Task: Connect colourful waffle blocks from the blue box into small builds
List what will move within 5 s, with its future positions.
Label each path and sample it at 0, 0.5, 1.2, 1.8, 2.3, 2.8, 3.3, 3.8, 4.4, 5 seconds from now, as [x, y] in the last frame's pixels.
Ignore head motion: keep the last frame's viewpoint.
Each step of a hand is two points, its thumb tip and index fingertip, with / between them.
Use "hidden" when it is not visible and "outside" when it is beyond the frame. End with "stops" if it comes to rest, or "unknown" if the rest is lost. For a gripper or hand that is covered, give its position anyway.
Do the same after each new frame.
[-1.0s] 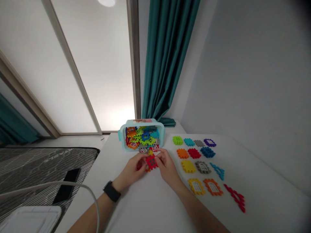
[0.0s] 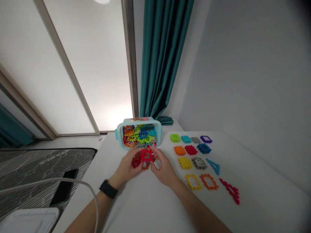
red waffle block: [147, 155] [147, 155] [148, 156] [149, 157] [147, 156] [145, 160] [150, 156] [162, 158] [195, 150] [193, 148]
left hand: [141, 163]/[143, 150] [143, 162]/[144, 150] [146, 158]/[145, 162] [146, 157]/[147, 157] [143, 155]/[144, 154] [143, 156]/[141, 151] [148, 165]/[148, 150] [158, 167]/[160, 155] [186, 156]/[189, 150] [187, 150]/[188, 147]
right hand: [153, 163]/[149, 149] [153, 162]/[149, 148] [154, 157]/[150, 154] [153, 154]/[150, 154] [152, 155]/[150, 155] [147, 166]/[144, 159] [155, 164]/[150, 152] [168, 167]/[162, 159] [200, 157]/[195, 151] [200, 152]/[193, 147]

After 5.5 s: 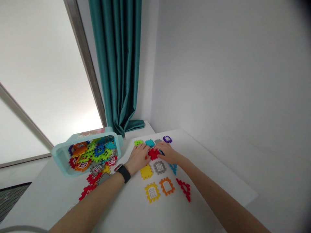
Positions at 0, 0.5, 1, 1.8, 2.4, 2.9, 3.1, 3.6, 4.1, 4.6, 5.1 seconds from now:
grey waffle block with white window: [96, 170] [96, 170] [96, 170] [96, 170] [96, 170] [96, 170] [96, 170] [96, 170] [94, 176] [90, 179] [94, 189]
left hand: [149, 157]/[150, 154] [150, 158]/[150, 157] [150, 158]/[150, 157] [144, 155]/[146, 154] [101, 171]/[104, 172] [80, 184]/[88, 178] [84, 188]/[94, 175] [92, 185]/[97, 173] [87, 188]/[88, 187] [85, 187]/[85, 182] [86, 187]/[90, 185]
right hand: [159, 156]/[154, 153] [158, 157]/[154, 155] [158, 158]/[154, 155] [156, 155]/[153, 154] [122, 170]/[119, 169] [106, 185]/[104, 176] [99, 191]/[99, 178] [100, 193]/[97, 181] [102, 193]/[98, 182] [102, 188]/[98, 178] [97, 186]/[95, 188]

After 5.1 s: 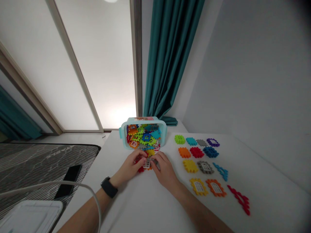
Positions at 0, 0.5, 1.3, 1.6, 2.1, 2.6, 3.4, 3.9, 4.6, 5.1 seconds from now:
grey waffle block with white window: [147, 163] [148, 159] [149, 157] [150, 156] [147, 155] [148, 156] [148, 161] stops
left hand: [146, 159]/[146, 158] [147, 159]/[146, 154] [146, 157]/[145, 156] [147, 163]/[146, 149] [144, 162]/[144, 150] [146, 164]/[145, 151] [144, 156]/[146, 159] [146, 159]/[148, 160] [145, 159]/[146, 157] [145, 158]/[143, 155]
right hand: [152, 161]/[150, 162] [152, 157]/[152, 166] [152, 159]/[154, 167] [154, 158]/[156, 167] [158, 158]/[154, 155] [156, 163]/[151, 156] [151, 162]/[149, 163] [154, 156]/[150, 160] [154, 157]/[151, 161] [155, 163]/[147, 160]

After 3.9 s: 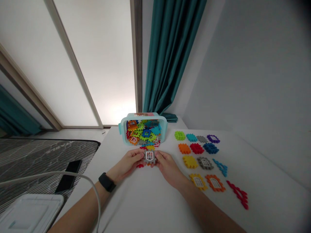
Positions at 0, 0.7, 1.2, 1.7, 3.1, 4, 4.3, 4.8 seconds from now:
grey waffle block with white window: [150, 156] [149, 155] [148, 156] [148, 155] [178, 157] [208, 161] stops
left hand: [146, 155]/[148, 156] [145, 154]/[146, 153] [145, 154]/[143, 150] [145, 154]/[142, 150] [179, 167]/[175, 153] [203, 165]/[204, 161] [206, 167]/[205, 162] [204, 166]/[204, 164]
right hand: [154, 152]/[150, 156] [154, 153]/[151, 156] [155, 158]/[147, 156] [153, 162]/[147, 156] [184, 164]/[178, 160] [213, 169]/[210, 163] [211, 168]/[209, 164] [211, 170]/[208, 165]

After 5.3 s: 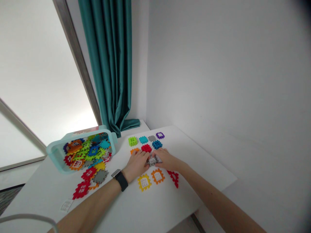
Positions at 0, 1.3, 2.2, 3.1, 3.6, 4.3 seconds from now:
red waffle block: [82, 189] [82, 189] [82, 189] [82, 189] [80, 189] [89, 183]
left hand: [148, 165]/[149, 161] [149, 164]/[149, 162] [140, 161]/[139, 158] [82, 182]/[86, 180] [79, 198]/[85, 183] [89, 192]/[87, 183]
right hand: [157, 166]/[153, 160] [158, 166]/[154, 160] [155, 162]/[149, 156] [98, 182]/[96, 178] [101, 186]/[96, 180] [92, 179]/[92, 173]

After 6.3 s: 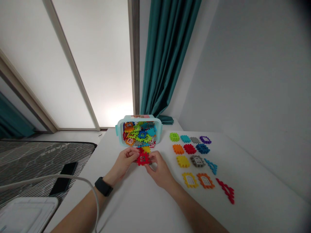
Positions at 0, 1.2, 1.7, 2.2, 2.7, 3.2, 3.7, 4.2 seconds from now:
red waffle block: [142, 158] [146, 156] [146, 157] [151, 155] [184, 151] [193, 147] stops
left hand: [141, 154]/[139, 154] [145, 163]/[143, 152] [144, 164]/[143, 152] [151, 164]/[148, 153] [180, 160]/[178, 150] [186, 149]/[187, 144] [189, 151]/[188, 147] [189, 150]/[188, 148]
right hand: [146, 164]/[148, 158] [150, 163]/[148, 149] [150, 164]/[147, 152] [155, 163]/[152, 152] [187, 159]/[186, 152] [198, 153]/[198, 149] [196, 151]/[195, 148] [195, 152]/[194, 148]

